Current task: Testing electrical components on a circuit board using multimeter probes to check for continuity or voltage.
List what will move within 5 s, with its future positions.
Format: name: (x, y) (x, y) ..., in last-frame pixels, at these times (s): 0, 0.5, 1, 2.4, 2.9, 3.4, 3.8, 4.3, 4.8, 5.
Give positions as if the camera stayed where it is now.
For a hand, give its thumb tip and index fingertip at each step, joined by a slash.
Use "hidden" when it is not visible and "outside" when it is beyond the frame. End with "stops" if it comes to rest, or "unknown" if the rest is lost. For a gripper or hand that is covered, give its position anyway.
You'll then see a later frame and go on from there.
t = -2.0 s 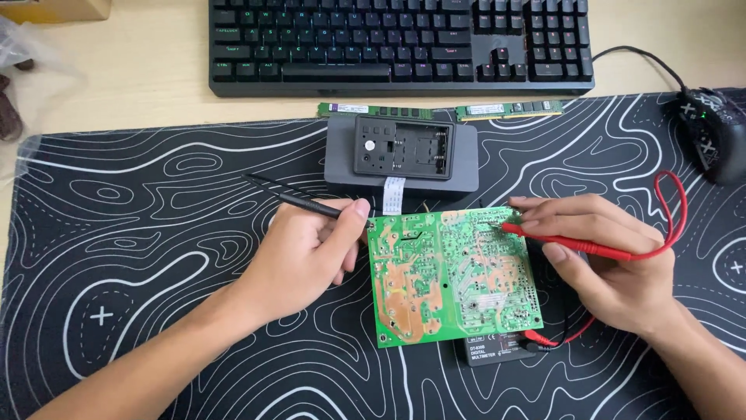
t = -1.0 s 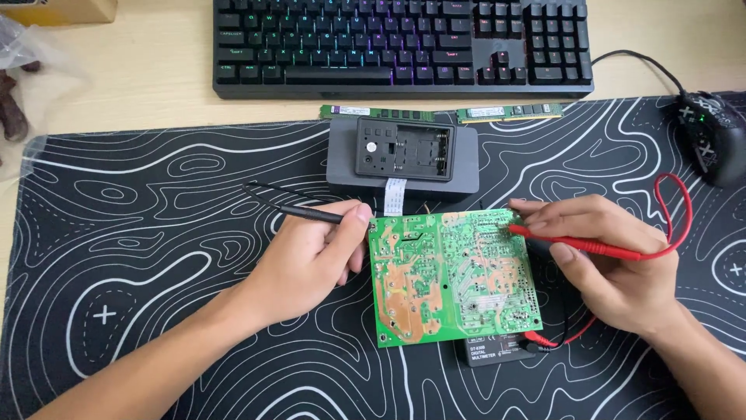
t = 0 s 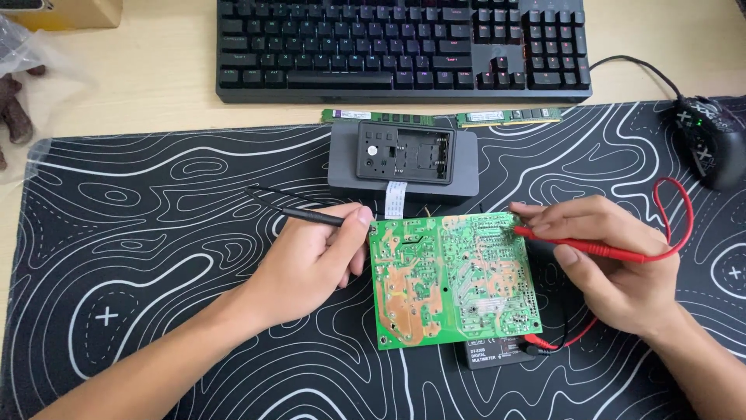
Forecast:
red multimeter probe: (579, 245) (560, 249) (556, 253) (567, 246) (570, 244) (577, 243) (580, 240) (575, 244) (562, 244) (565, 243)
right hand: (555, 244)/(539, 231) (541, 252)/(522, 237) (538, 256)/(519, 243) (545, 247)/(529, 233) (549, 247)/(533, 231) (555, 246)/(538, 232) (563, 243)/(541, 230) (554, 248)/(534, 231) (543, 246)/(525, 230) (546, 244)/(526, 231)

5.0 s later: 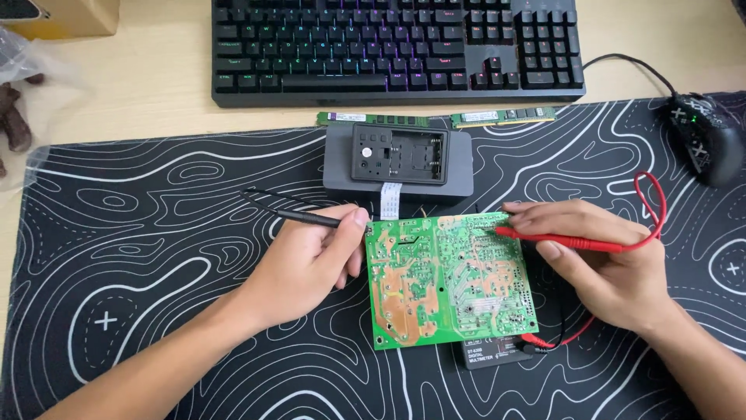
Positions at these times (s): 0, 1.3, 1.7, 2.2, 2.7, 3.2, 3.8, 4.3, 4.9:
red multimeter probe: (559, 240) (557, 233) (558, 233) (571, 229) (579, 227) (558, 234) (554, 239) (565, 230) (573, 229)
right hand: (541, 242)/(521, 228) (539, 236)/(523, 223) (541, 235)/(523, 226) (551, 231)/(532, 224) (558, 228)/(539, 222) (539, 237)/(523, 225) (536, 241)/(518, 233) (548, 233)/(526, 226) (556, 228)/(533, 225)

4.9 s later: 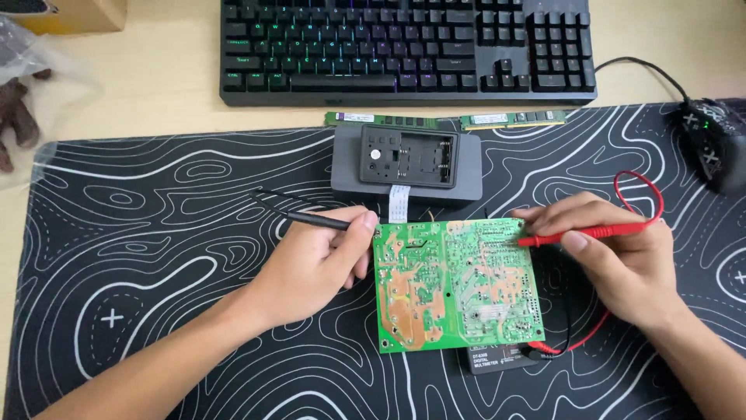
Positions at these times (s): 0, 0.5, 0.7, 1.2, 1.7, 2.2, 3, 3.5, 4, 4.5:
red multimeter probe: (583, 234) (583, 234) (582, 228) (582, 233) (587, 232) (584, 232) (566, 244) (562, 252) (575, 242) (573, 244)
right hand: (566, 233)/(542, 229) (565, 233)/(545, 227) (566, 232)/(543, 228) (565, 233)/(543, 229) (564, 232)/(543, 227) (564, 226)/(540, 227) (547, 247)/(531, 234) (545, 255)/(528, 247) (555, 244)/(538, 239) (554, 246)/(537, 241)

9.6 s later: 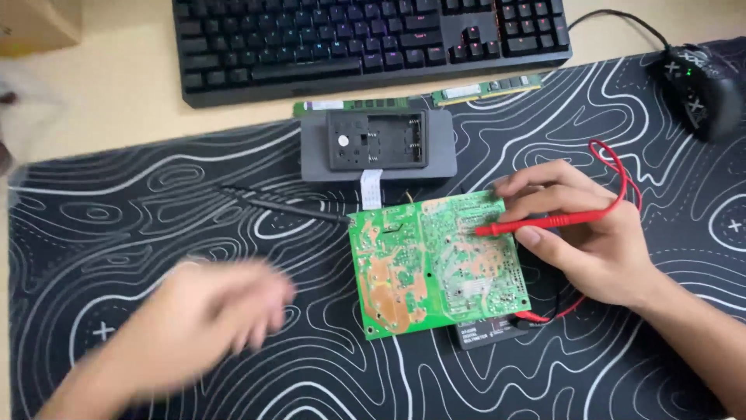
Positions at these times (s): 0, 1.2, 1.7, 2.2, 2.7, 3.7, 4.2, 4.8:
gray device with open battery compartment: (378, 145) (378, 145) (378, 145) (378, 145) (386, 162) (391, 169) stops
left hand: (277, 295)/(290, 312) (353, 329)/(327, 288) (401, 285)/(369, 189) (370, 186)/(344, 158) (395, 222)/(363, 159) (339, 278)/(315, 233) (340, 226)/(344, 280) (349, 224)/(354, 278)

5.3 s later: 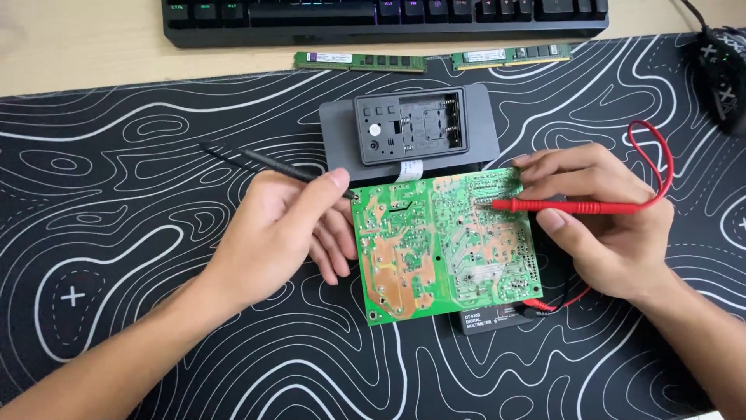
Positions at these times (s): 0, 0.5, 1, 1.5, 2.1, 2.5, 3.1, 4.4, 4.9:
red multimeter probe: (565, 207) (570, 201) (581, 195) (575, 181) (563, 182) (568, 179) (573, 181) (576, 189) (574, 205)
black multimeter probe: (294, 173) (294, 189) (297, 187) (290, 192) (298, 188) (301, 185) (301, 172) (301, 197) (300, 187)
left hand: (346, 176)/(356, 240) (344, 190)/(347, 245) (344, 192)/(347, 244) (343, 196)/(348, 234) (347, 195)/(355, 225) (345, 186)/(348, 251) (342, 184)/(346, 240) (358, 197)/(343, 239) (359, 198)/(347, 236)
right hand: (541, 204)/(530, 192) (547, 202)/(531, 187) (563, 197)/(543, 185) (556, 184)/(533, 178) (549, 187)/(526, 180) (555, 186)/(531, 179) (559, 188)/(535, 180) (561, 192)/(537, 185) (537, 209)/(535, 199)

